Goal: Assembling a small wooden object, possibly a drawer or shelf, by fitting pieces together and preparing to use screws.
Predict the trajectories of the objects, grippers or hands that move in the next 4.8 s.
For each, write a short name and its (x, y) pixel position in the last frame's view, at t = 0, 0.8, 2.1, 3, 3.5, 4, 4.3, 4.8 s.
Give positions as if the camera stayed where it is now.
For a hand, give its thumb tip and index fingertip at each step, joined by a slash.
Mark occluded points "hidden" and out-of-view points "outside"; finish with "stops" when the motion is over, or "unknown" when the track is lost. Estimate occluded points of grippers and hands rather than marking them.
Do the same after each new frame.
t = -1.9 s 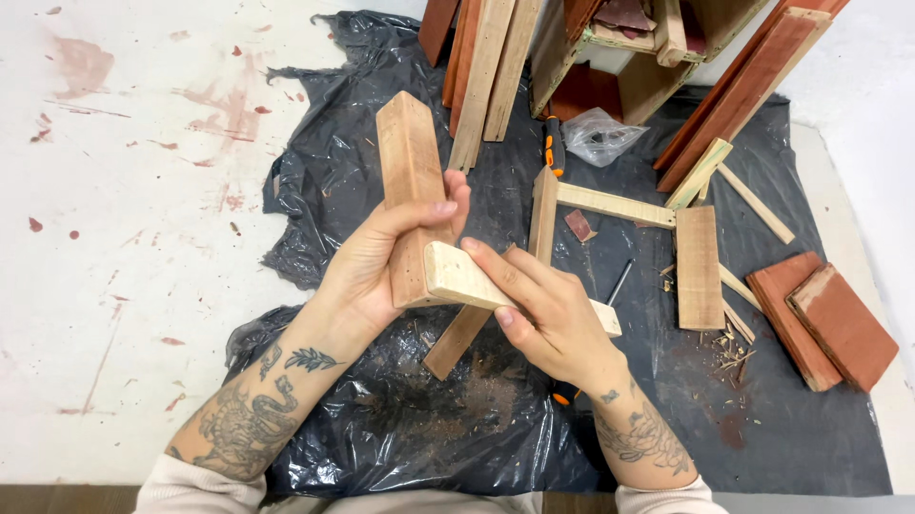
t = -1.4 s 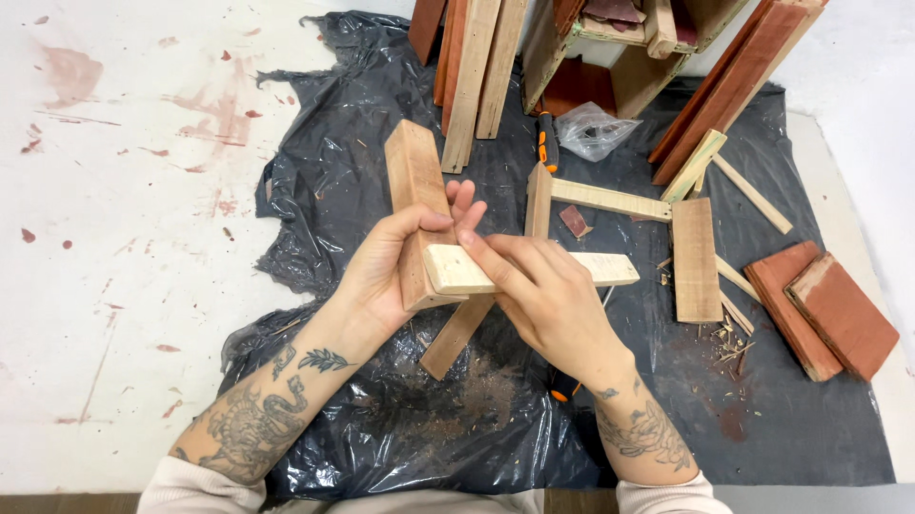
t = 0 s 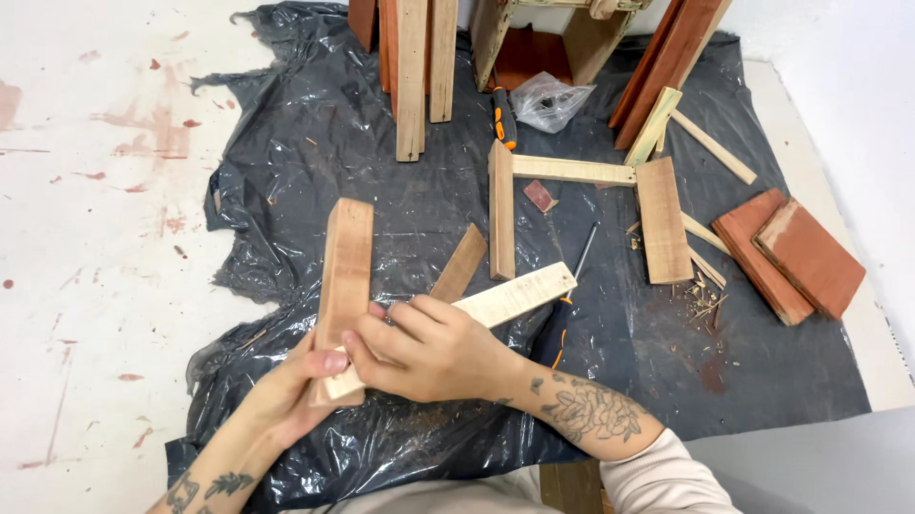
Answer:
brown wooden corner block: (345, 293) (275, 250) (289, 256) (273, 271) stops
pale wooden slat with holes: (465, 320) (402, 256) (405, 252) (400, 238) (367, 259) (365, 247) (375, 242) (384, 239)
left hand: (352, 358)/(379, 310) (323, 303)/(321, 259) (336, 303)/(312, 254) (356, 294)/(330, 269) (340, 314)/(310, 264) (282, 306)/(252, 258) (290, 294)/(269, 248) (301, 283)/(280, 238)
right hand: (364, 345)/(361, 338) (559, 110)/(554, 98) (549, 115)/(536, 109) (532, 112)/(527, 115) (546, 112)/(535, 104) (547, 109)/(552, 115) (547, 101)/(549, 109) (591, 95)/(584, 91)

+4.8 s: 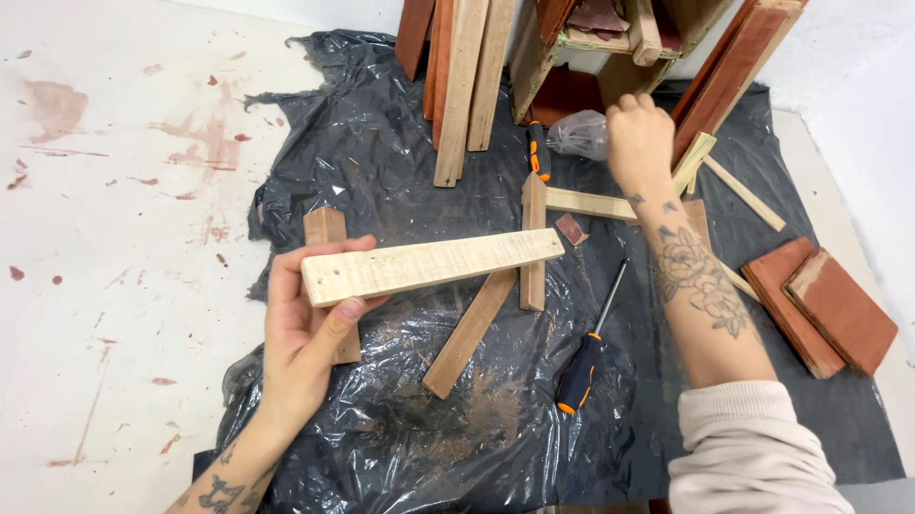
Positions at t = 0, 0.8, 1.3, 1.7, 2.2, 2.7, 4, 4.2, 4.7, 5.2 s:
pale wooden slat with holes: (433, 264) (568, 268) (542, 271) (513, 296) (413, 322) (407, 303) (385, 389) (386, 394) (387, 402) (385, 426)
navy and orange screwdriver: (583, 363) (583, 363) (583, 363) (583, 363) (583, 363) (583, 363) (665, 438) (658, 436) (658, 441) (648, 455)
small dark screw: hidden (519, 313) (521, 304) (532, 308) (567, 292) (602, 277) (466, 286) (464, 290) (465, 298) hidden
left hand: (357, 302)/(340, 257) (529, 326)/(531, 264) (517, 310)/(540, 259) (525, 319)/(535, 239) (599, 321)/(607, 217) (591, 320)/(593, 194) (486, 289)/(478, 286) (487, 297)/(477, 298) (487, 304)/(478, 306) (485, 319)/(467, 318)
right hand: (628, 135)/(620, 131) (538, 319)/(537, 301) (529, 313)/(528, 299) (539, 313)/(535, 305) (631, 272)/(606, 291) (694, 277)/(599, 265) (670, 461)/(690, 428) (659, 459)/(679, 427) (653, 456)/(673, 436) (647, 456)/(659, 451)

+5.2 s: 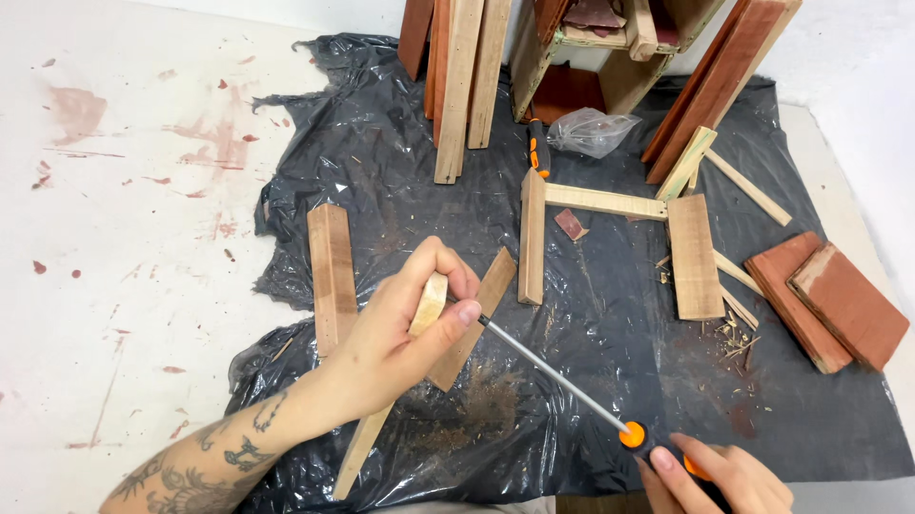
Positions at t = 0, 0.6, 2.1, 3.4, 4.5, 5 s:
pale wooden slat with holes: (380, 408) (354, 376) (140, 427) (376, 398) (377, 401) (370, 410)
navy and orange screwdriver: (643, 444) (607, 423) (297, 128) stops
dark grey and orange screwdriver: (539, 148) (539, 148) (538, 147) (661, 397) (663, 425) (624, 439)
left hand: (473, 305)/(457, 303) (444, 311)/(429, 307) (204, 420)/(190, 412) (445, 296)/(439, 292) (472, 292)/(465, 296) (465, 311)/(452, 317)
right hand: (644, 447)/(654, 440) (625, 435)/(604, 406) (528, 141)/(553, 146) (681, 418)/(641, 394) (660, 436)/(682, 404) (609, 469)/(632, 431)

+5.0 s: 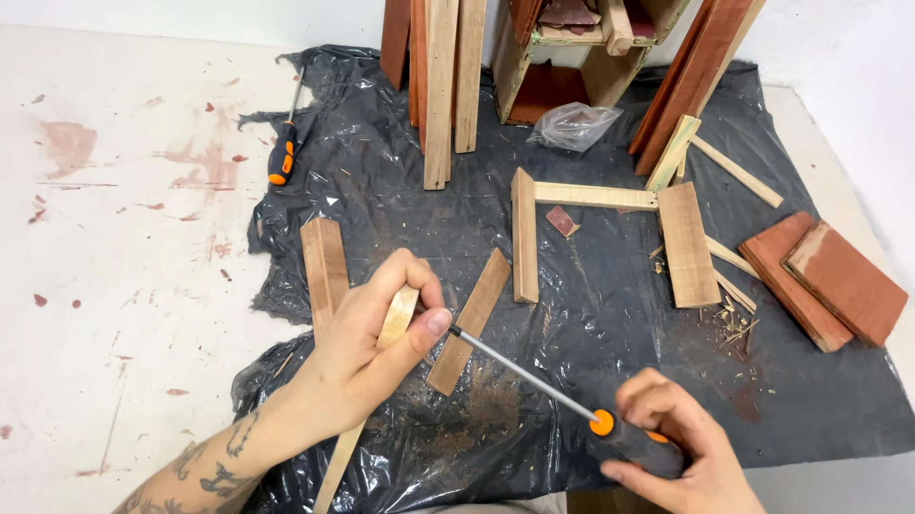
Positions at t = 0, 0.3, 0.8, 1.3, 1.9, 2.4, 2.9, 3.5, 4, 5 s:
pale wooden slat with holes: (357, 417) (359, 412) (360, 393) (357, 388) (358, 367) (352, 372) (349, 380) (357, 370) (348, 375) (344, 376)
dark grey and orange screwdriver: (615, 430) (621, 423) (622, 425) (623, 426) (627, 419) (626, 417) (612, 426) (618, 420) (611, 420) (596, 424)
small dark screw: hidden hidden (429, 309) (433, 308) (447, 292) (447, 290) hidden hidden (455, 293) (458, 280)
left hand: (445, 314)/(435, 321) (452, 303)/(433, 314) (465, 324)/(447, 295) (461, 325)/(450, 292) (453, 310)/(470, 234) (454, 299)/(461, 273) (456, 301)/(450, 288) (466, 297)/(443, 297) (457, 300)/(466, 274) (434, 299)/(433, 259)
right hand: (606, 461)/(626, 421) (608, 435)/(638, 414) (611, 443)/(637, 416) (621, 437)/(641, 423) (621, 427)/(648, 417) (622, 429)/(645, 411) (631, 446)/(615, 418) (629, 439)/(621, 406) (597, 450)/(604, 414) (592, 464)/(600, 422)

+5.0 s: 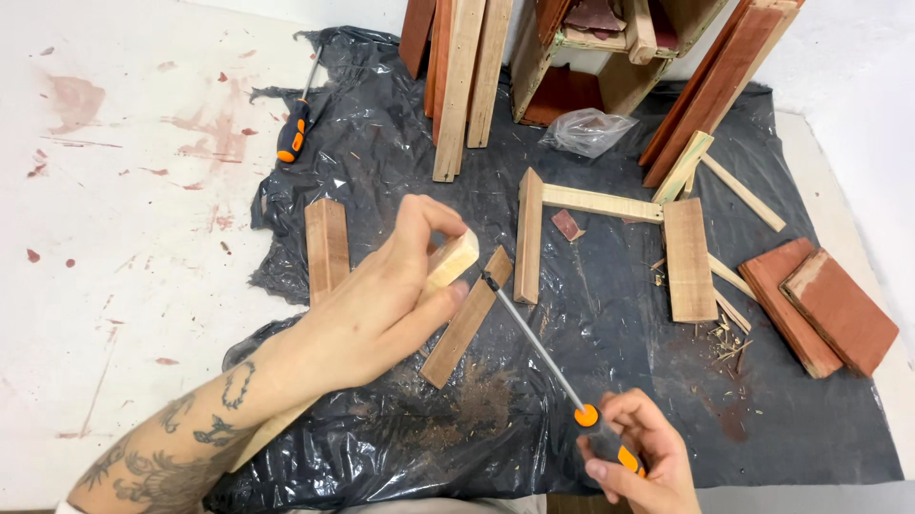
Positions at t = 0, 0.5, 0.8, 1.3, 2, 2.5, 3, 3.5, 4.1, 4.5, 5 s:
pale wooden slat with holes: (357, 354) (449, 241) (449, 243) (449, 261) (455, 265) (328, 370) (338, 379) (500, 315) (424, 333) (413, 342) (417, 345)
dark grey and orange screwdriver: (595, 427) (582, 417) (584, 417) (594, 424) (584, 431) (595, 419) (586, 456) (600, 453) (626, 422) (623, 433) (627, 452)
left hand: (455, 285)/(456, 246) (471, 269)/(441, 247) (465, 266)/(468, 218) (476, 273)/(474, 235) (487, 281)/(476, 242) (525, 358)/(513, 279) (548, 390)/(535, 299) (510, 345)/(515, 287) (471, 309)/(523, 220) (452, 318)/(513, 234) (457, 326)/(521, 248)
right hand: (588, 467)/(598, 426) (573, 435)/(592, 392) (575, 438)/(592, 392) (568, 432)/(609, 410) (603, 446)/(586, 430) (565, 432)/(589, 405) (603, 449)/(566, 469) (590, 489)/(582, 438) (626, 438)/(631, 392) (644, 436)/(596, 408) (638, 432)/(614, 477)

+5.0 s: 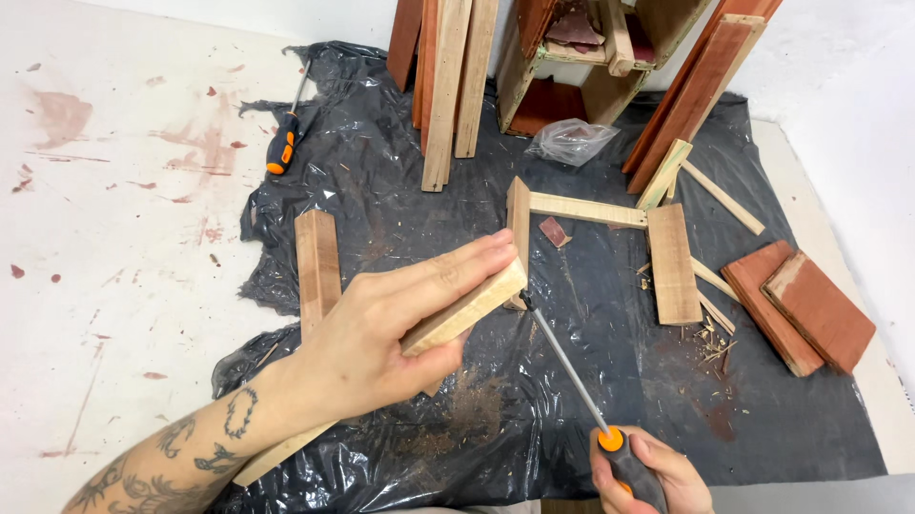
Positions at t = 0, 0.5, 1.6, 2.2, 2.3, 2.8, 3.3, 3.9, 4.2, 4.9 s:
pale wooden slat with holes: (407, 348) (414, 357) (393, 349) (403, 382) (406, 403) (422, 411) (547, 409) (541, 422) (544, 430) (470, 360)
dark grey and orange screwdriver: (618, 451) (623, 450) (626, 455) (763, 388) (770, 413) (588, 374) (651, 395) (636, 399) (638, 400) (721, 443)
small dark screw: hidden hidden (504, 285) (517, 294) (526, 333) (525, 320) hidden hidden hidden hidden
left hand: (447, 329)/(506, 252) (447, 347)/(509, 270) (435, 335)/(481, 247) (503, 326)/(515, 284) (515, 371)/(522, 319) (526, 375)/(520, 337) (540, 430)/(580, 372) (530, 449)/(572, 396) (530, 453)/(572, 402) (468, 386)/(496, 304)
right hand: (628, 432)/(605, 477) (644, 445)/(595, 468) (661, 475)/(604, 456) (813, 430)/(846, 408) (868, 448)/(853, 412) (527, 362)/(550, 335) (569, 419)/(614, 428) (562, 451)/(604, 452) (559, 457)/(608, 454) (832, 495)/(823, 446)

